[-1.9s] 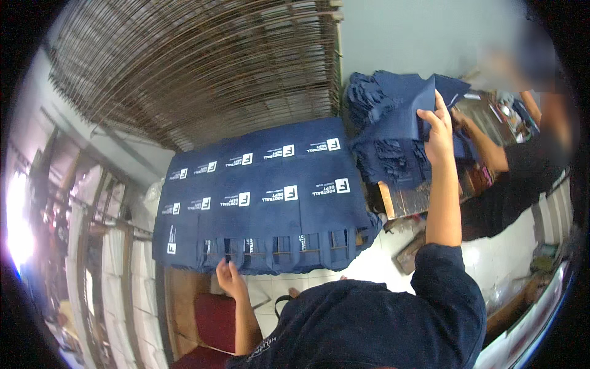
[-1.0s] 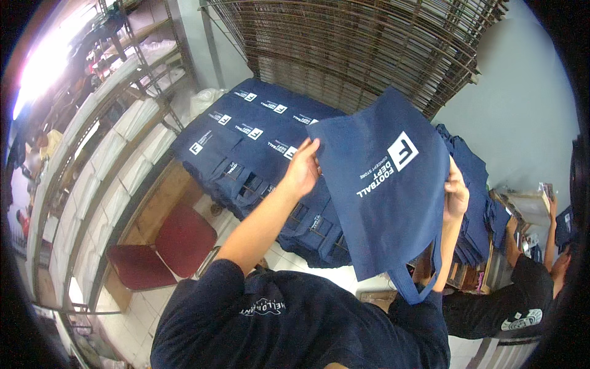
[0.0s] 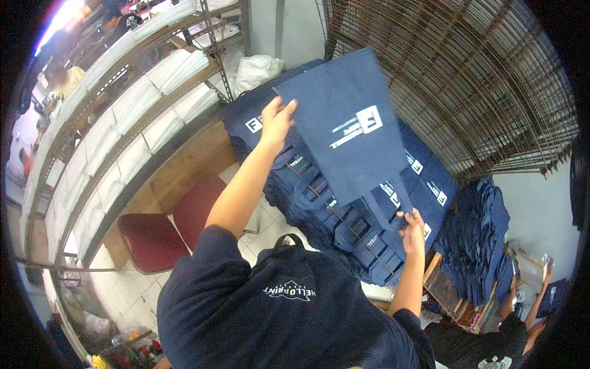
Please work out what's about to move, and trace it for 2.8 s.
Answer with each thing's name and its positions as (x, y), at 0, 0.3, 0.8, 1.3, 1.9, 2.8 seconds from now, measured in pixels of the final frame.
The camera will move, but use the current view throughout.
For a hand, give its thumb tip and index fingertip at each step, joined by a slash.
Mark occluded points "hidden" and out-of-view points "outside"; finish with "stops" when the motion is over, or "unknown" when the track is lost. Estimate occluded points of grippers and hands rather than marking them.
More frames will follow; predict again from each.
navy tote bag with white logo: (348, 129) (307, 161) (306, 161) (305, 160) (302, 160) (299, 159)
left hand: (295, 104)/(291, 107) (264, 149)/(259, 151) (260, 153)/(250, 146) (259, 153)/(248, 146) (257, 153)/(246, 145) (241, 157)/(227, 150)
right hand: (406, 213)/(406, 208) (375, 194)/(378, 189) (370, 201)/(373, 195) (369, 203)/(372, 197) (367, 203)/(370, 197) (372, 211)/(377, 208)

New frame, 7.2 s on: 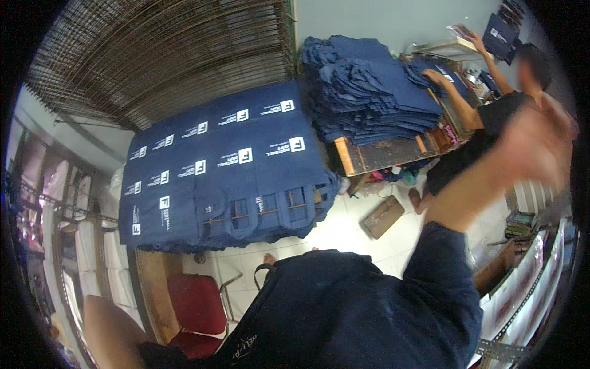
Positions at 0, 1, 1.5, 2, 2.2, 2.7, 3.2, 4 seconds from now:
navy tote bag with white logo: hidden (359, 59) (293, 69) (186, 145) (172, 144) (135, 135) (129, 113) (203, 208)
left hand: (336, 368)/(368, 342) (234, 306)/(229, 307) (229, 226)/(225, 220) (145, 169)/(170, 144) (110, 132)/(127, 120) (88, 91)/(102, 83) (73, 128)/(83, 115) (192, 238)/(182, 234)

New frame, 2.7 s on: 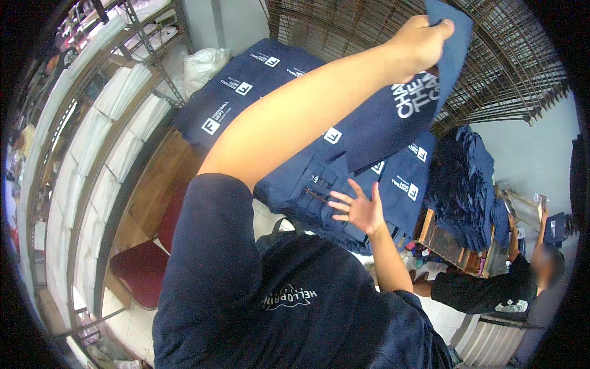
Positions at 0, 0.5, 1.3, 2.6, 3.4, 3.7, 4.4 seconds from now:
navy tote bag with white logo: (415, 101) (412, 68) (319, 173) (319, 172) (326, 177) stops
left hand: (448, 25)/(455, 41) (383, 1)/(396, 10) (269, 182)/(261, 169) (263, 182)/(254, 169) (233, 210)/(229, 210) (254, 235)/(251, 232) (241, 265)/(232, 263)
right hand: (377, 183)/(350, 179) (409, 180)/(399, 172) (391, 210)/(389, 211) (388, 213)/(389, 212) (453, 241)/(454, 241) (483, 238)/(481, 239) (477, 203)/(480, 198)

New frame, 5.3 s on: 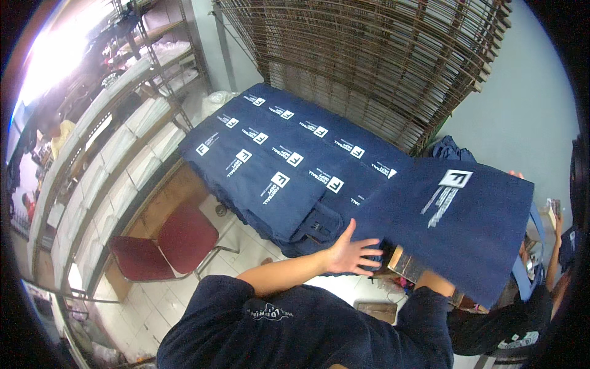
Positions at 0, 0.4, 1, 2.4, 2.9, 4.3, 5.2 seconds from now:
navy tote bag with white logo: (447, 217) (415, 209) (376, 188) (319, 220) stops
metal wire drying rack shelf: hidden hidden hidden hidden hidden (313, 166) (298, 168)
navy tote bag with white logo: hidden hidden hidden hidden hidden (484, 222) (411, 174)
left hand: (352, 219)/(379, 243) (343, 207)/(356, 204) (334, 166)/(353, 148) (274, 223)/(274, 208) (281, 198)/(276, 176) (284, 201)/(286, 205) (399, 240)/(410, 231)
right hand: (483, 199)/(479, 186) (461, 246)/(443, 219) (435, 256)/(428, 246) (379, 265)/(384, 263) (381, 280)/(391, 285) (466, 237)/(475, 233) (438, 214)/(440, 198)

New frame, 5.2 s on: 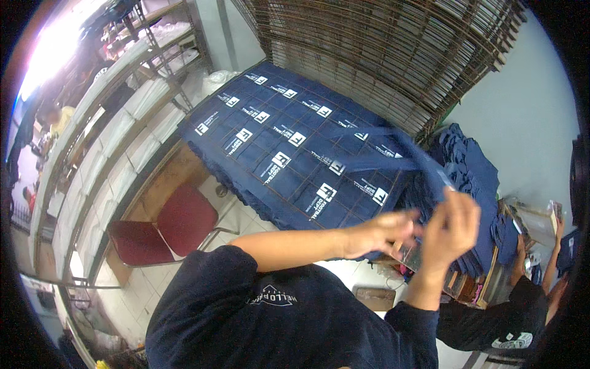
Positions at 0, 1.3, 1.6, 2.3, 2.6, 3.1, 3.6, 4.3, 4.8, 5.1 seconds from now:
navy tote bag with white logo: (419, 159) (237, 57) (248, 80) (254, 78) stops
navy tote bag with white logo: hidden hidden hidden hidden hidden hidden hidden (486, 217) (499, 205) (387, 175)
left hand: (405, 228)/(415, 219) (223, 69)/(218, 69) (240, 98)/(237, 99) (252, 99)/(248, 101) (252, 100)/(249, 101) (247, 95)/(246, 99) (241, 119)/(240, 117) (256, 206)/(254, 203) (316, 228)/(324, 222) (312, 184)/(344, 223)
right hand: (445, 203)/(450, 187) (340, 237)/(347, 235) (331, 239)/(338, 235) (327, 239)/(333, 236) (328, 242)/(334, 239) (309, 310)/(309, 310) (345, 287)/(353, 290) (481, 225)/(470, 228) (512, 213)/(519, 211) (433, 178)/(458, 163)

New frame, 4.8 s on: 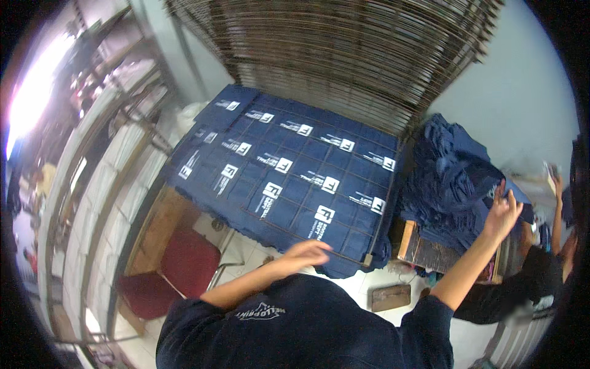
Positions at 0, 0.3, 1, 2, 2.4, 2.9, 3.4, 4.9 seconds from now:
navy tote bag with white logo: (498, 192) (385, 205) (233, 122) (253, 118) stops
left hand: (323, 258)/(328, 248) (309, 218)/(350, 249) (245, 192)/(252, 179) (188, 184)/(179, 175) (204, 281)/(198, 280) (204, 271)/(200, 272) (205, 278)/(201, 279) (288, 244)/(289, 235)
right hand: (512, 194)/(518, 189) (431, 193)/(452, 167) (276, 143)/(288, 114) (267, 146)/(280, 137) (271, 143)/(284, 135) (269, 143)/(282, 135) (264, 142)/(279, 137) (509, 216)/(515, 213)

